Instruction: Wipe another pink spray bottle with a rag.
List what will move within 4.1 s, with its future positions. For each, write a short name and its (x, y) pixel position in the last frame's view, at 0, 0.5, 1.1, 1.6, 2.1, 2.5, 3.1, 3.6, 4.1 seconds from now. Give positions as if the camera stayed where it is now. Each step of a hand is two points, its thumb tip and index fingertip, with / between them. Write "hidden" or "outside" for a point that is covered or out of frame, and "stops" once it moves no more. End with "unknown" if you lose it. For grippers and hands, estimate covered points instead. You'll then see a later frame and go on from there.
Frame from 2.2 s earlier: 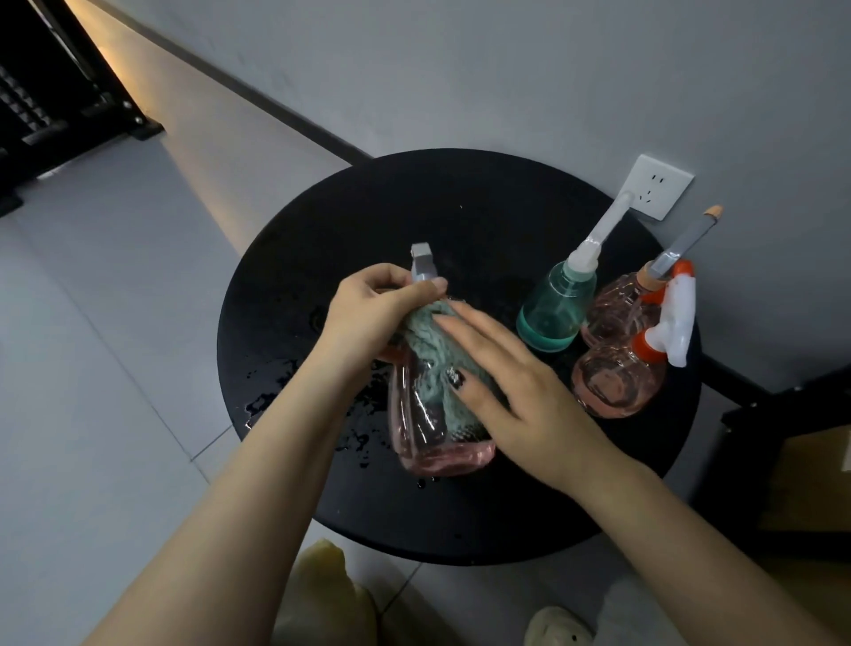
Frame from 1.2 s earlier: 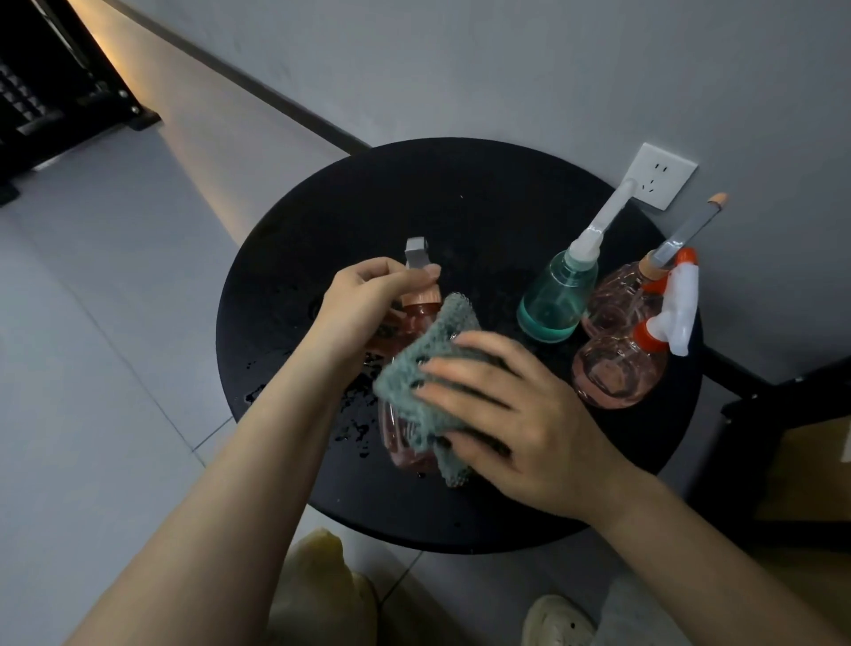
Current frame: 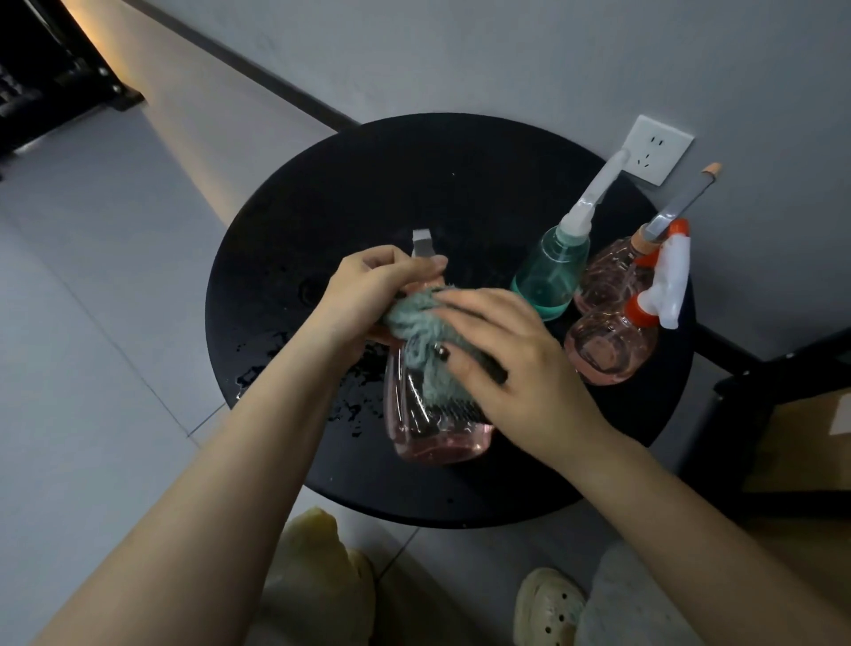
pink spray bottle with grey and peach trigger: (429, 357) (410, 338) (410, 337) (431, 357) (406, 319) (415, 329) (411, 310) (419, 299) (406, 307)
green knitted rag: (436, 349) (432, 395) (428, 385) (435, 350) (428, 371) (446, 353) (472, 330) (477, 340) (443, 355)
left hand: (447, 257)/(419, 279) (430, 247)/(407, 268) (428, 247)/(399, 269) (448, 254)/(417, 277) (409, 222)/(396, 248) (416, 230)/(414, 254) (405, 210)/(412, 230) (434, 230)/(439, 243) (420, 245)/(436, 248)
right hand: (442, 341)/(428, 301) (446, 436)/(423, 403) (438, 434)/(411, 398) (443, 344)/(428, 297) (458, 386)/(428, 334) (469, 356)/(453, 303) (445, 410)/(452, 280) (445, 404)/(471, 284) (474, 364)/(449, 301)

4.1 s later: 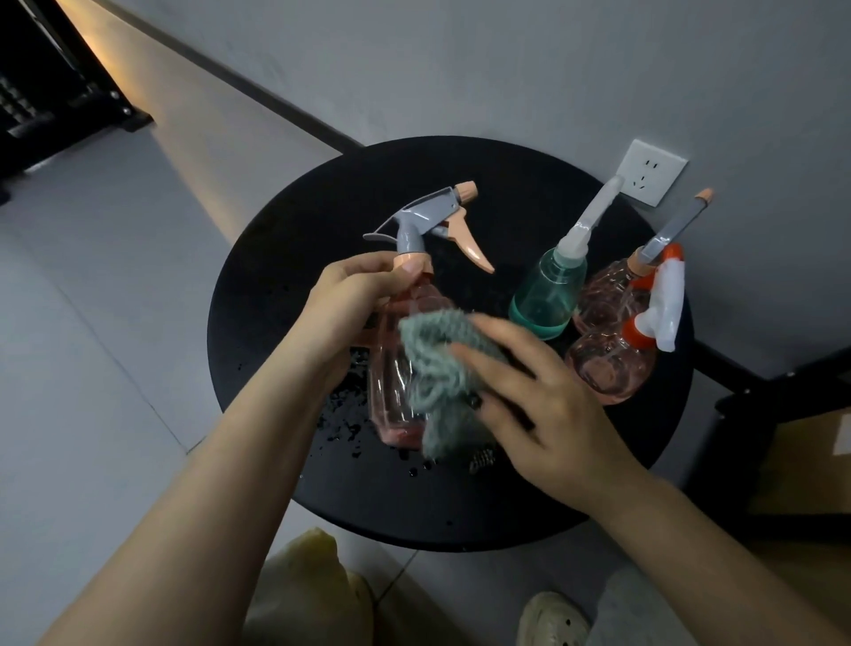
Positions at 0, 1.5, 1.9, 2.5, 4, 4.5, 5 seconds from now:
pink spray bottle with grey and peach trigger: (406, 330) (435, 360) (395, 312) (414, 323) (432, 315) (432, 307) (430, 300)
green knitted rag: (441, 380) (452, 351) (436, 392) (440, 387) (501, 382) (501, 377) (438, 367)
left hand: (419, 269)/(435, 273) (431, 305)/(458, 295) (387, 258)/(406, 267) (417, 269)/(439, 274) (423, 265)/(445, 261) (450, 247)/(447, 242) (447, 264)/(450, 266)
right hand: (472, 388)/(448, 326) (472, 342)/(457, 306) (445, 439)/(443, 365) (464, 395)/(443, 360) (490, 349)/(463, 342) (493, 345)/(478, 318) (461, 382)/(439, 339)

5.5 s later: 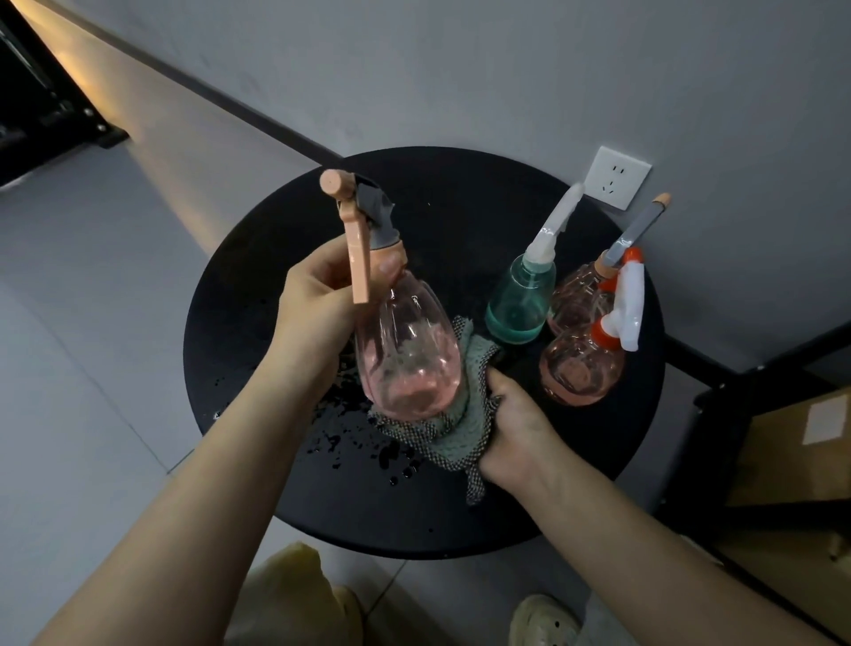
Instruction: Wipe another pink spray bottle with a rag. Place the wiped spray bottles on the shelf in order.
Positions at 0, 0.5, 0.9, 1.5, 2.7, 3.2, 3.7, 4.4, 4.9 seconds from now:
pink spray bottle with grey and peach trigger: (396, 313) (318, 313) (315, 329) (490, 343) outside outside outside outside outside
green knitted rag: (455, 416) (368, 414) (343, 451) stops
left hand: (409, 256)/(404, 256) (325, 260)/(322, 239) (325, 283)/(318, 259) (538, 310)/(546, 284) unknown
right hand: (466, 358)/(425, 366) (376, 389)/(357, 370) (370, 380)/(350, 385) (454, 401)/(499, 286) unknown

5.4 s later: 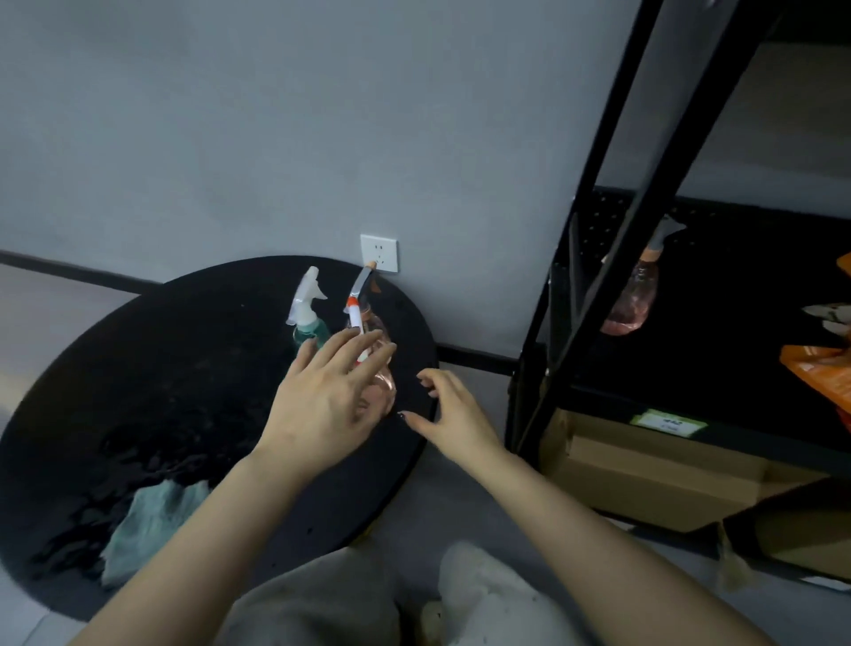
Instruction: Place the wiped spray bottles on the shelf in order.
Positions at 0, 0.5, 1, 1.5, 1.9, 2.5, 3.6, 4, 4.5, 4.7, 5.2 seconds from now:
pink spray bottle with white and red trigger: (371, 370) (365, 364) (390, 369) (580, 403) (764, 360) (711, 302) (699, 306) stops
left hand: (385, 392)/(385, 352) (337, 372)/(334, 336) (362, 372)/(361, 341) (550, 399)/(540, 348) (759, 398)/(724, 339) (702, 332)/(682, 294) (580, 384)/(568, 332) (410, 397)/(391, 340) (317, 380)/(298, 341) (303, 378)/(286, 342) (300, 372)/(280, 333)
right hand: (402, 413)/(417, 373) (344, 399)/(381, 351) (365, 402)/(393, 359) (546, 452)/(576, 374) (725, 402)/(759, 337) (682, 320)/(716, 288) (586, 406)/(607, 343) (430, 411)/(447, 349) (312, 373)/(331, 332) (295, 360)/(317, 319) (294, 350)/(311, 322)

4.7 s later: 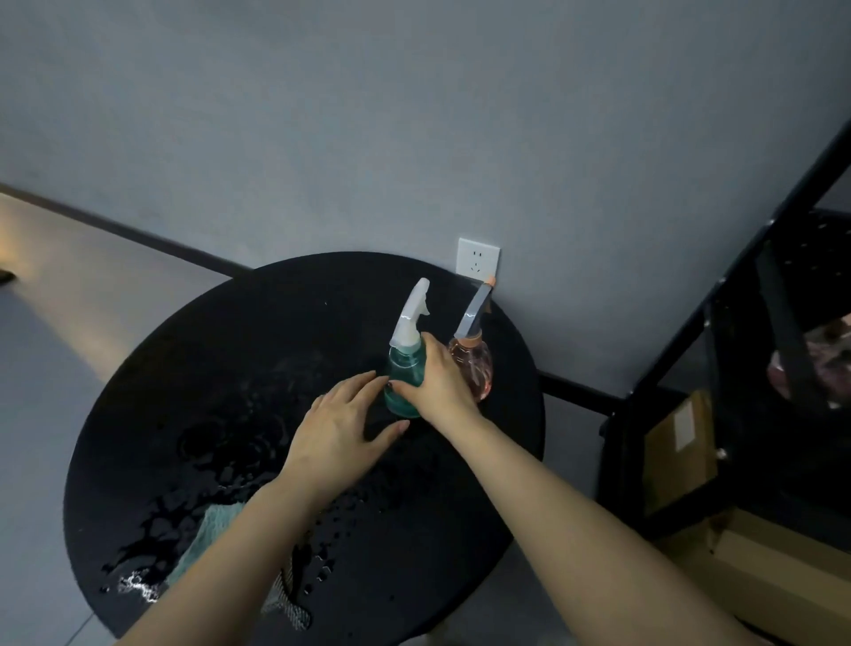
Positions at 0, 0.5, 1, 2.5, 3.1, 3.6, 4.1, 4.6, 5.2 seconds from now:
green spray bottle with white trigger: (406, 366) (414, 368) (591, 467) outside outside stops
pink spray bottle with grey and peach trigger: (469, 356) (469, 356) (469, 356) (469, 356) (469, 356) (469, 356) (469, 356) (463, 360) (495, 377)
left hand: (408, 416)/(388, 366) (406, 411)/(384, 356) (563, 477)/(530, 381) outside outside (678, 467)/(653, 369) (480, 398)/(465, 339) (468, 363)/(456, 313) (492, 370)/(476, 312)
right hand: (390, 384)/(417, 336) (396, 377)/(416, 343) (568, 490)/(590, 420) outside outside (706, 488)/(718, 400) (505, 404)/(522, 358) (455, 346)/(464, 336) (498, 358)/(496, 351)

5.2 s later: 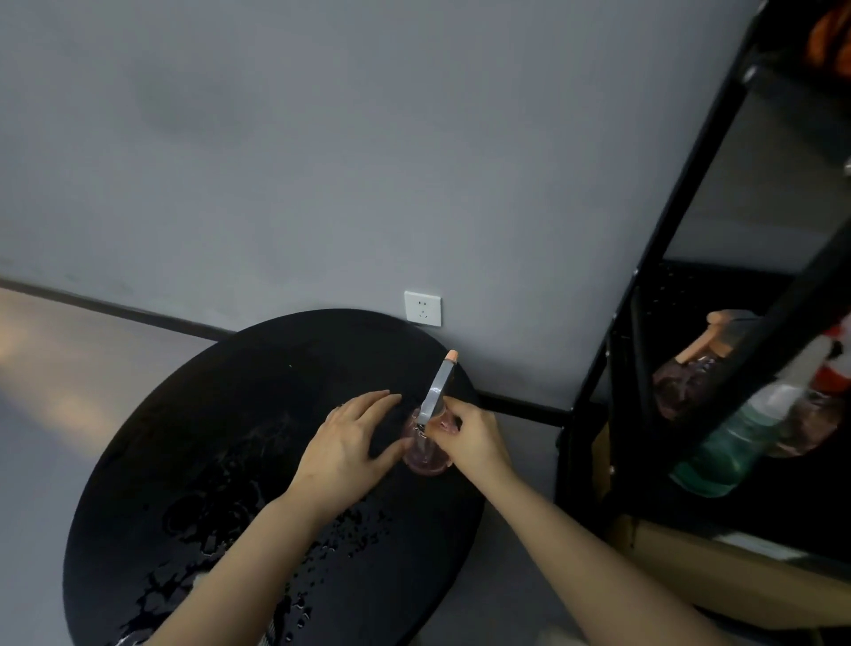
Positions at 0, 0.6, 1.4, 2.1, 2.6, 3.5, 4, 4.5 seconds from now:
green spray bottle with white trigger: (738, 442) (738, 442) (738, 442) (738, 442) (736, 436) (712, 439) (716, 452) (715, 450)
pink spray bottle with grey and peach trigger: (428, 433) (648, 548) outside outside stops
left hand: (413, 438)/(400, 387) (678, 510)/(639, 423) outside outside (781, 388)/(802, 320) (796, 394)/(825, 394) outside/(834, 403) outside/(847, 389)
right hand: (427, 418)/(428, 410) (643, 535)/(630, 495) outside outside (733, 465)/(785, 403) (713, 478)/(739, 405) (697, 472)/(741, 424) (702, 473)/(747, 422)

